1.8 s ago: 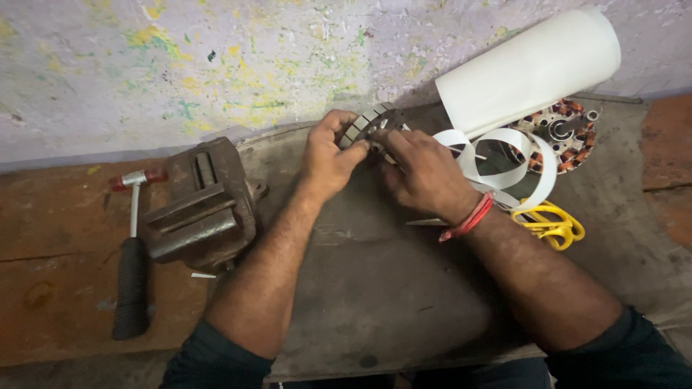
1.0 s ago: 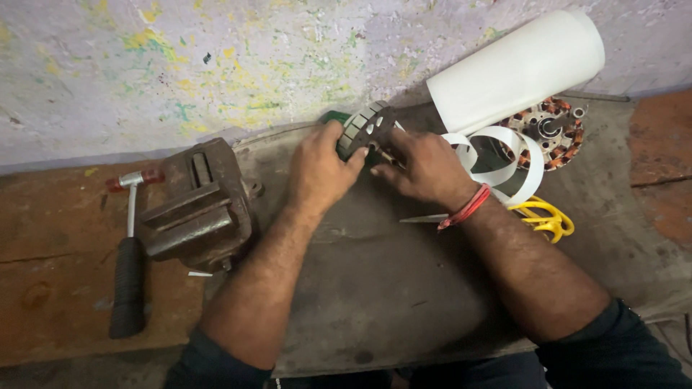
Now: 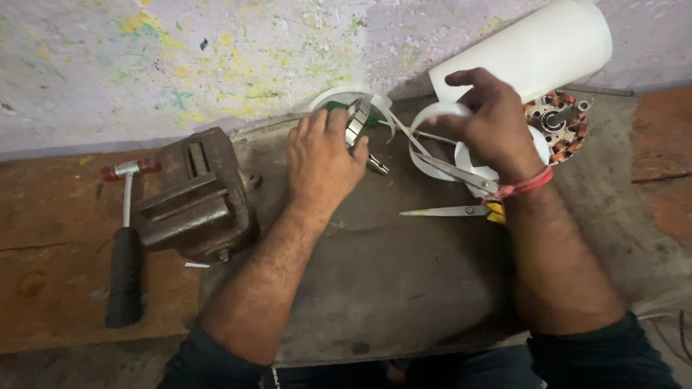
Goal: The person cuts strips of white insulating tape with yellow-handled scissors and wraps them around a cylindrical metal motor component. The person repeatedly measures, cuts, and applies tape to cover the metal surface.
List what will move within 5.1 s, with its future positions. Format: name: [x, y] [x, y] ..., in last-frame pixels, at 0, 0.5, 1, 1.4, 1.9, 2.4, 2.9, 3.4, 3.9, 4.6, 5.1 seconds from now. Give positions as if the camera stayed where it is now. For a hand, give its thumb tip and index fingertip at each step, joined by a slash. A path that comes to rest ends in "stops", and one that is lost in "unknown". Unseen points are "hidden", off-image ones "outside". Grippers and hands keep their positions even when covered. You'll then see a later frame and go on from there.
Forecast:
long curled white insulating tape strip: [454, 146] [423, 144] [452, 144] [475, 159] [477, 158] [482, 167] [482, 167] [473, 165] [433, 194] [438, 191] [436, 187]
smaller yellow-handled scissors: [479, 211] [479, 211] [479, 211] [479, 211] [487, 225] [484, 220] [474, 232] stops
larger yellow-handled scissors: [489, 186] [489, 186] [489, 186] [489, 186] [489, 186] [489, 186] [515, 209] [584, 255] [564, 274] [434, 244] [431, 242]
left hand: [362, 140]/[343, 118] [429, 167]/[412, 152] [424, 173]/[425, 164] [403, 156]/[418, 141] [397, 150]/[400, 133] [377, 128]/[376, 108] [389, 140]/[390, 118] [397, 146]/[402, 128] [376, 132]/[374, 110] [379, 132]/[378, 118] [380, 133]/[378, 118]
right hand: [434, 120]/[449, 83] [451, 103]/[408, 109] [470, 154]/[467, 145] [527, 221]/[512, 207] [537, 252]/[516, 220] [495, 256]/[492, 228] [548, 231]/[540, 209] [595, 269]/[588, 238] [563, 290]/[521, 211] [440, 274]/[425, 225] [443, 276]/[426, 212]

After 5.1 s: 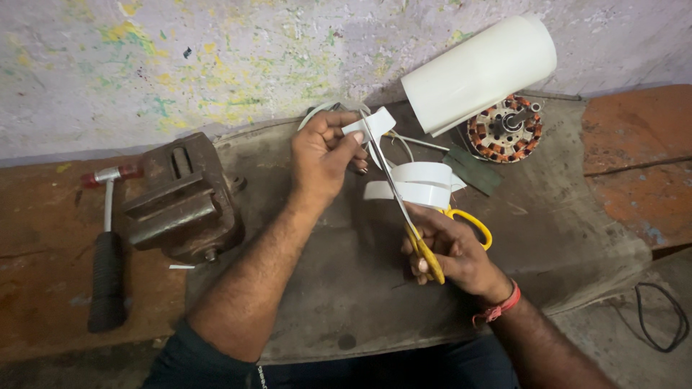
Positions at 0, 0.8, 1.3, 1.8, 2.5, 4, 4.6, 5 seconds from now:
long curled white insulating tape strip: [411, 182] [413, 180] [410, 180] [398, 174] [398, 174] [401, 60] [375, 119] [390, 138]
larger yellow-handled scissors: [408, 219] [407, 218] [407, 218] [410, 223] [482, 206] [496, 209] stops
small cut piece of white tape: hidden hidden hidden [352, 127] [345, 129] [383, 172] [385, 192] [386, 204]
left hand: [357, 135]/[356, 121] [357, 134]/[357, 122] [357, 135]/[356, 122] [354, 130]/[351, 115] [347, 129]/[343, 116] [384, 164]/[386, 160] [384, 186]/[386, 179] [381, 199]/[384, 196]
right hand: [421, 263]/[403, 206] [421, 261]/[405, 206] [421, 263]/[407, 210] [418, 261]/[405, 210] [495, 239]/[495, 226] [441, 45]/[446, 17] [392, 109]/[410, 66] [439, 186]/[446, 171]

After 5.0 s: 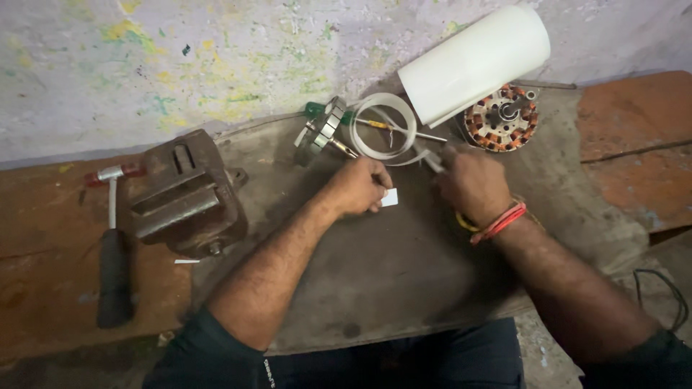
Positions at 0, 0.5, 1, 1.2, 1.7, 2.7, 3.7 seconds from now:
right hand: [440, 177]/[447, 162] [392, 196]/[390, 181] [390, 196]/[391, 182] [390, 195]/[390, 183] [397, 195]/[395, 190] [406, 199]/[393, 192] [452, 171]/[452, 162]

